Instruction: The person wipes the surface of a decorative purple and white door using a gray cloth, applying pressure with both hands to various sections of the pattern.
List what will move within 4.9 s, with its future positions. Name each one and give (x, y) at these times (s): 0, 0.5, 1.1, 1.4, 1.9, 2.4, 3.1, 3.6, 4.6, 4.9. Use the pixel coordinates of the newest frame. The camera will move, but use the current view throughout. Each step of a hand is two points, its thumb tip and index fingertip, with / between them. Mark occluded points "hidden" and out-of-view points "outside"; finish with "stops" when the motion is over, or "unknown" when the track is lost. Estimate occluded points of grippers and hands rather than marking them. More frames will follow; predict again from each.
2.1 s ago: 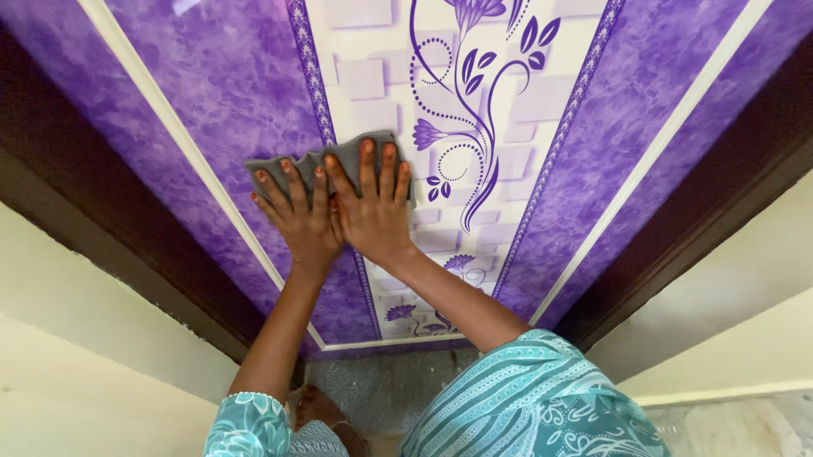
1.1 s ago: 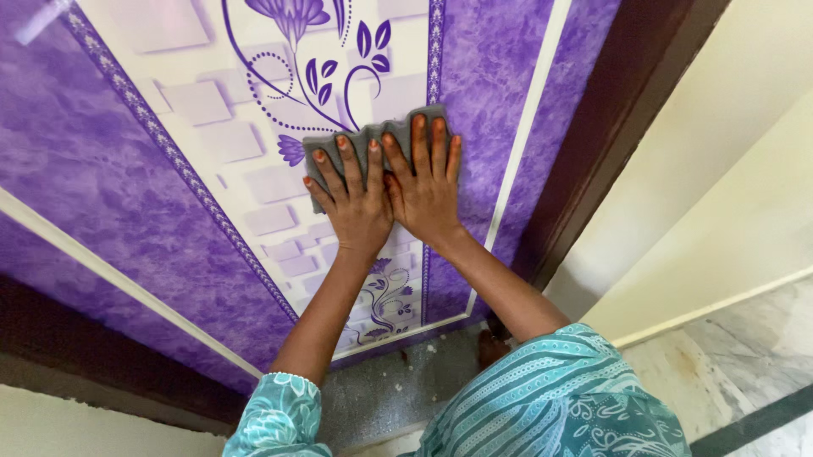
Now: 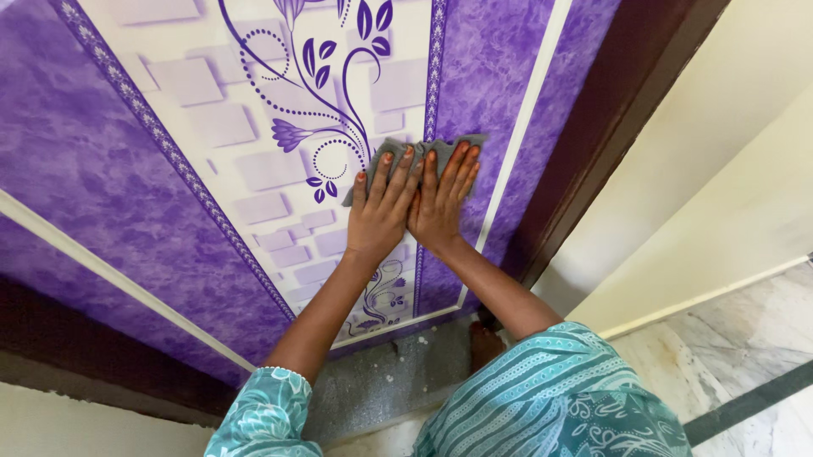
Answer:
gray cloth: (412, 166) (354, 179) (262, 196) (237, 221) (313, 222) (407, 183) (424, 213) (371, 232) (258, 287) (301, 302)
left hand: (406, 193)/(415, 161) (351, 205)/(351, 175) (269, 221)/(252, 194) (257, 239)/(231, 218) (322, 241)/(306, 218) (414, 208)/(414, 178) (417, 243)/(434, 214) (365, 264)/(371, 234) (274, 305)/(248, 278) (307, 333)/(296, 305)
right hand: (416, 182)/(433, 153) (357, 199)/(367, 166) (273, 221)/(268, 186) (259, 241)/(243, 208) (332, 244)/(319, 216) (417, 205)/(425, 174) (421, 237)/(441, 212) (371, 261)/(382, 230) (280, 309)/(252, 287) (326, 318)/(298, 304)

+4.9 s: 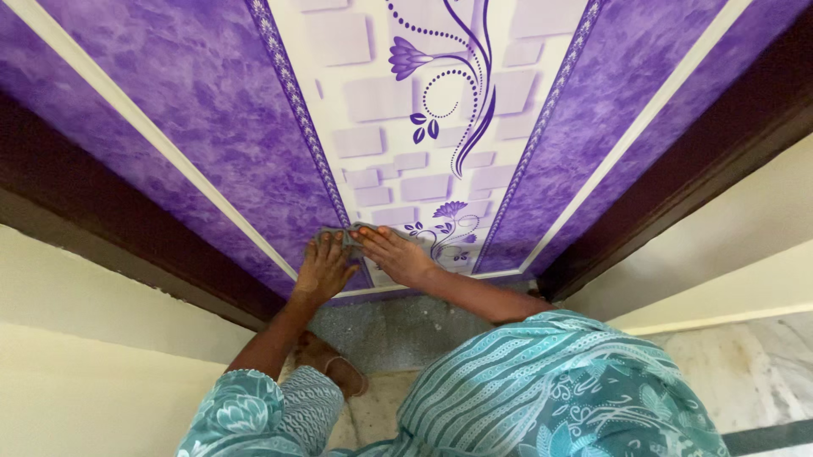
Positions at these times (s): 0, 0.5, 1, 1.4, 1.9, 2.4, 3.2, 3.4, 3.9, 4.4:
gray cloth: (356, 239) (442, 181) (466, 16) (450, 59) (456, 116) (442, 171) (439, 209) (455, 157) (485, 38) (499, 79)
left hand: (356, 269)/(349, 240) (449, 222)/(440, 181) (464, 51)/outside (459, 78)/(445, 32) (443, 153)/(448, 117) (436, 206)/(436, 177) (433, 241)/(437, 212) (451, 204)/(446, 162) (447, 98)/(486, 15) (469, 36)/outside
right hand: (378, 259)/(353, 240) (440, 212)/(447, 174) (481, 46)/outside (470, 78)/(493, 28) (461, 140)/(474, 100) (445, 194)/(454, 166) (442, 237)/(444, 202) (450, 191)/(460, 148) (466, 83)/(520, 6) (481, 107)/(473, 57)

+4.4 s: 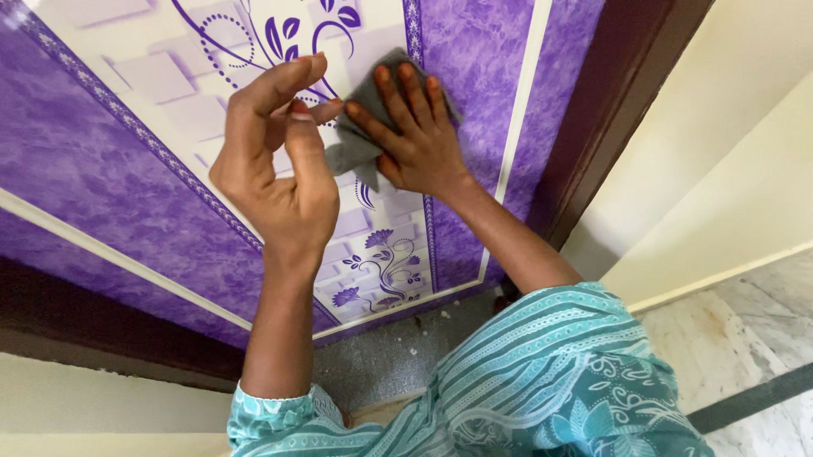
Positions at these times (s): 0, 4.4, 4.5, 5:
gray cloth: (387, 114) (389, 79) (307, 147) (287, 68)
left hand: (292, 105)/(302, 69) outside/(212, 408) (222, 448)/(204, 397) outside
right hand: (381, 142)/(356, 102) (336, 105)/(360, 32) (292, 202)/(273, 155) (259, 128)/(254, 44)

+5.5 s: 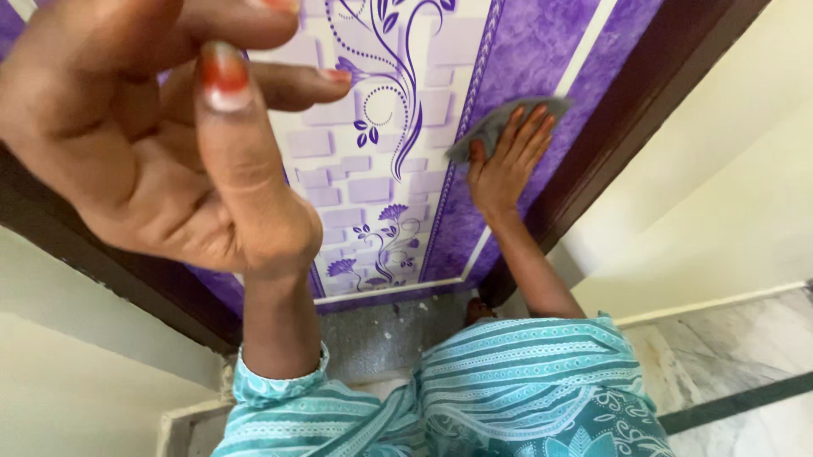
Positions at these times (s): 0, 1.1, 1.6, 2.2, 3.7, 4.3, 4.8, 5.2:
gray cloth: (506, 126) (394, 183) (355, 178) (372, 179) (352, 179) (358, 228) (345, 183) (343, 185)
left hand: (329, 126)/(322, 57) (343, 215)/(343, 212) (314, 192)/(292, 172) (380, 213)/(370, 174) (361, 211)/(345, 174) (361, 267)/(357, 233) (351, 213)/(340, 175) (351, 216)/(333, 179)
right hand: (475, 137)/(523, 110) (366, 217)/(381, 169) (360, 207)/(375, 159) (381, 213)/(377, 176) (372, 219)/(366, 181) (386, 267)/(364, 235) (361, 225)/(353, 184) (361, 220)/(352, 183)

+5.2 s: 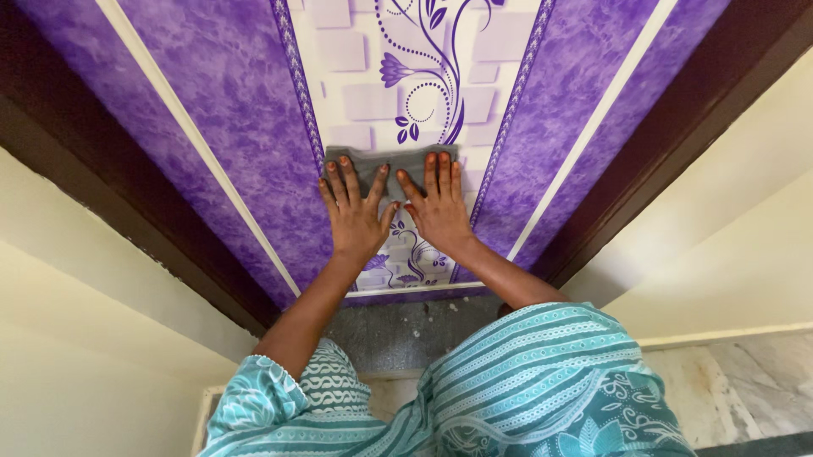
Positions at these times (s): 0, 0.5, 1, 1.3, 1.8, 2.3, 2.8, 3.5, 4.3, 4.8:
gray cloth: (391, 171) (389, 204) (428, 204) (478, 187) (466, 152) (370, 154) (308, 188) (354, 224) outside (403, 32)
left hand: (397, 203)/(383, 164) (395, 240)/(385, 201) (440, 247)/(434, 205) (482, 226)/(485, 185) (469, 185)/(467, 141) (383, 178)/(354, 139) (334, 206)/(296, 170) (381, 257)/(356, 215) (440, 14)/outside (447, 25)/outside
right hand: (405, 208)/(400, 170) (415, 240)/(395, 208) (454, 248)/(440, 212) (494, 232)/(487, 191) (471, 196)/(486, 150) (395, 214)/(384, 175) (351, 234)/(329, 199) (397, 255)/(374, 232) (465, 19)/(471, 5) (466, 45)/(472, 17)

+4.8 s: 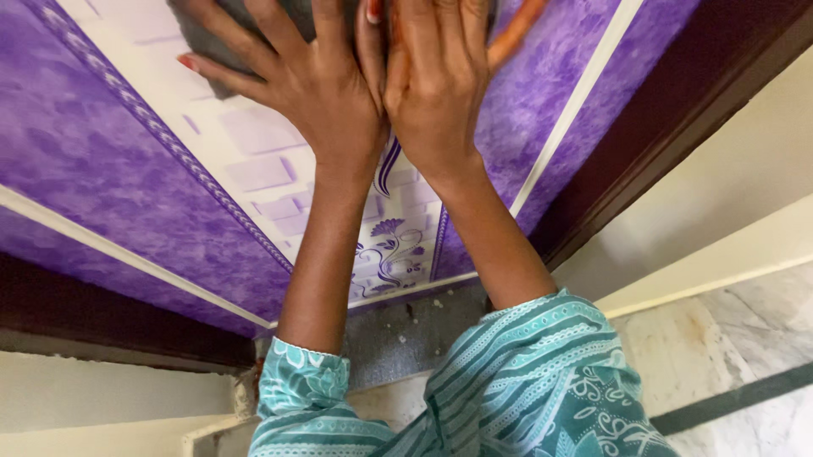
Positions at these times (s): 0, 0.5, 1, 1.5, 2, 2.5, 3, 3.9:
gray cloth: (305, 23) (344, 49) (458, 33) (501, 25) (335, 7) (200, 103) (212, 91) (468, 61)
left hand: (367, 0)/outside (383, 40)/outside (480, 55)/(481, 2) (504, 60)/(520, 5) (351, 43)/outside (223, 121)/(174, 81) (250, 108)/(186, 77) (471, 81)/(468, 30)
right hand: (399, 27)/outside (392, 29)/(397, 15) (497, 45)/outside (525, 47)/outside (368, 27)/outside (220, 131)/(186, 69) (243, 119)/(209, 59) (485, 82)/(492, 23)

